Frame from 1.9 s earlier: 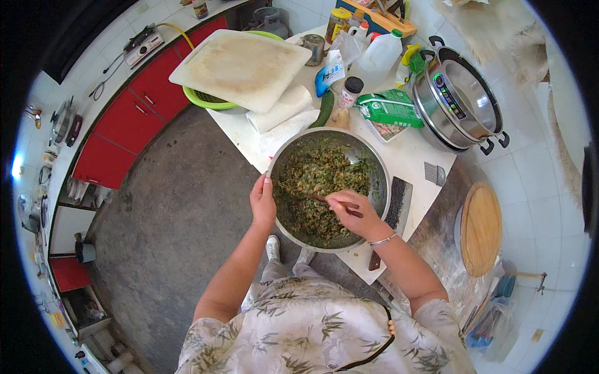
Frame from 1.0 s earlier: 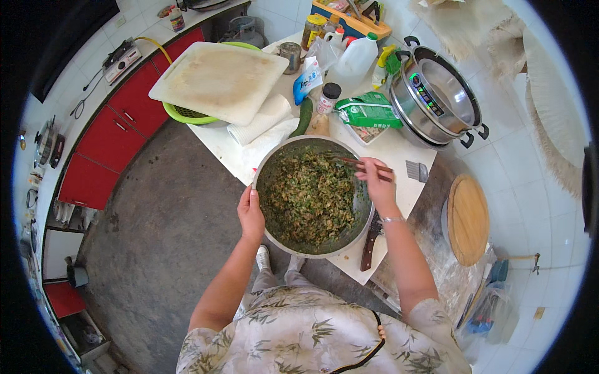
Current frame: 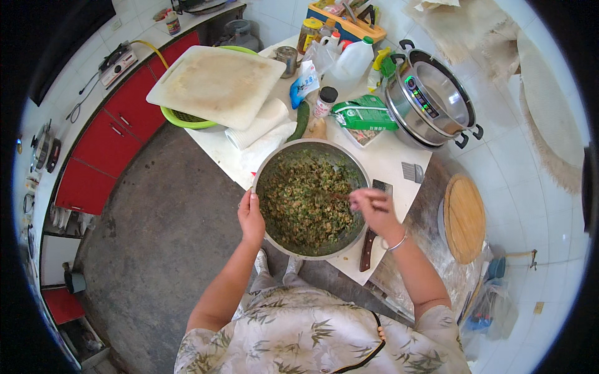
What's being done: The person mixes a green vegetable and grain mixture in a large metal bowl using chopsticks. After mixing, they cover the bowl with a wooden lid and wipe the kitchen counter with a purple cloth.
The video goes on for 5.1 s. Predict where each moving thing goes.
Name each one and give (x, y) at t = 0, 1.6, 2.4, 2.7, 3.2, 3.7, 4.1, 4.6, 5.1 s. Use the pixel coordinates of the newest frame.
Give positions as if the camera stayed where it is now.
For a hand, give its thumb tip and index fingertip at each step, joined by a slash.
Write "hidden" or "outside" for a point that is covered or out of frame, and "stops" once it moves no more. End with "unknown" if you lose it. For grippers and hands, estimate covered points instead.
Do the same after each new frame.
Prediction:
pair of brown wooden chopsticks: (356, 197) (345, 227) (356, 192) (344, 193) (312, 233) (331, 242) (343, 253) (329, 247) (360, 173)
right hand: (356, 199)/(352, 196) (340, 224)/(339, 227) (356, 190)/(352, 187) (346, 194)/(341, 191) (314, 237)/(308, 231) (333, 239)/(328, 235) (337, 250)/(335, 246) (332, 243)/(327, 238) (363, 170)/(357, 169)

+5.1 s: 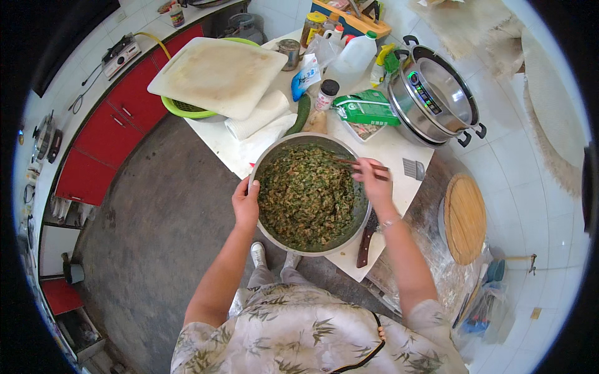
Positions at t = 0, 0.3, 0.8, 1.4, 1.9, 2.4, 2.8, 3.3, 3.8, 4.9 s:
large metal mixing bowl: (311, 194) (310, 193) (311, 194) (310, 195) (312, 195) (311, 195) (311, 194) (310, 194) (323, 194) (327, 194)
pair of brown wooden chopsticks: (360, 166) (344, 199) (324, 173) (313, 195) (335, 199) (311, 229) (364, 212) (360, 201) (363, 202) (369, 204)
left hand: (257, 182)/(255, 176) (253, 181)/(255, 176) (254, 181)/(255, 176) (252, 181)/(255, 176) (253, 180)/(255, 176) (252, 181)/(253, 177) (252, 181)/(254, 176) (252, 181)/(253, 176) (270, 171)/(270, 169) (266, 170)/(269, 166)
right hand: (363, 163)/(357, 163) (340, 194)/(335, 197) (327, 179)/(322, 174) (317, 207)/(314, 201) (334, 196)/(331, 192) (318, 232)/(312, 227) (357, 214)/(357, 211) (358, 197)/(353, 194) (362, 199)/(358, 196) (367, 200)/(361, 202)

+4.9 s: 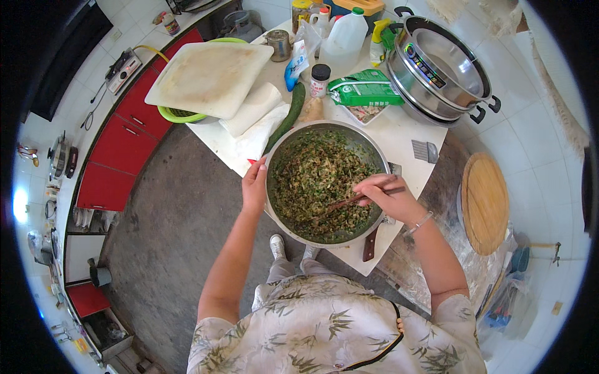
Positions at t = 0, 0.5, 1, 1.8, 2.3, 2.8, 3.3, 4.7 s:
pair of brown wooden chopsticks: (363, 194) (375, 188) (370, 157) (375, 199) (384, 198) (311, 218) (357, 186) (363, 193)
right hand: (360, 190)/(355, 193) (375, 183)/(370, 183) (369, 160)/(366, 158) (376, 185)/(369, 187) (388, 187)/(380, 187) (302, 230)/(312, 222) (374, 185)/(366, 181) (377, 199)/(372, 191)

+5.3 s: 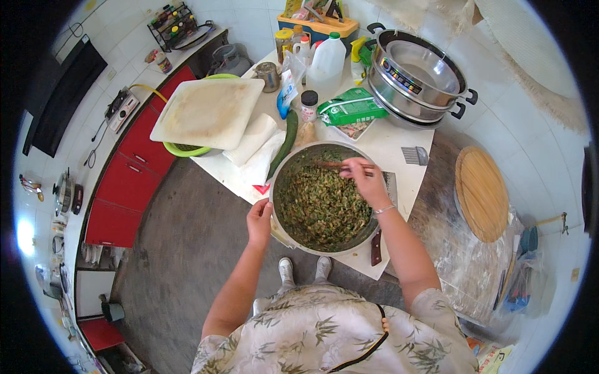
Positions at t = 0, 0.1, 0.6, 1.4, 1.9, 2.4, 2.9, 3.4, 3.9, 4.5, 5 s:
pair of brown wooden chopsticks: (343, 167) (329, 178) (340, 181) (338, 173) (334, 175) (324, 191) (316, 210) (338, 213) (331, 226) (344, 242) (345, 241)
right hand: (353, 165)/(347, 164) (345, 170)/(338, 171) (350, 169)/(342, 175) (357, 171)/(349, 170) (343, 172)/(336, 173) (329, 188)/(323, 188) (322, 207)/(317, 208) (338, 209)/(333, 213) (329, 220)/(328, 221) (344, 242)/(342, 237) (350, 249)/(348, 243)

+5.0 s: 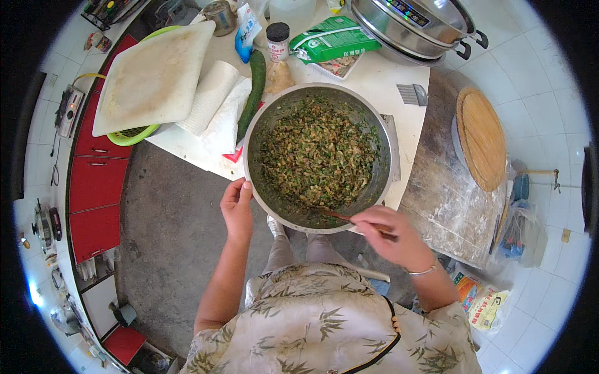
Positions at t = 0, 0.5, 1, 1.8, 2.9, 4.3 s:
pair of brown wooden chopsticks: (354, 222) (388, 219) (351, 206) (397, 197) (352, 71) (359, 69)
left hand: (247, 184)/(248, 178) (303, 228)/(279, 189) (285, 191)/(284, 181) (273, 197)/(267, 178) (258, 164)/(244, 151) (253, 163)/(247, 153)
right hand: (362, 232)/(358, 224) (383, 215)/(379, 214) (359, 208)/(354, 206) (400, 189)/(394, 189) (336, 44)/(347, 54) (363, 53)/(365, 64)

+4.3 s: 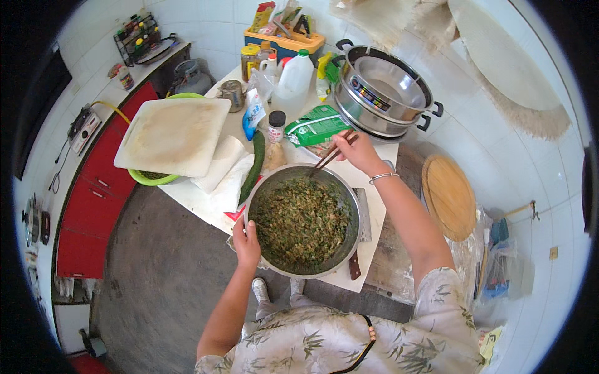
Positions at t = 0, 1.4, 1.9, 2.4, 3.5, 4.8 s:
pair of brown wooden chopsticks: (333, 152) (364, 237) (353, 250) (343, 234) (344, 219) (314, 190)
right hand: (336, 140)/(338, 148) (376, 231)/(375, 236) (350, 252)/(352, 247) (346, 235)/(347, 231) (341, 217)/(341, 213) (324, 182)/(318, 184)

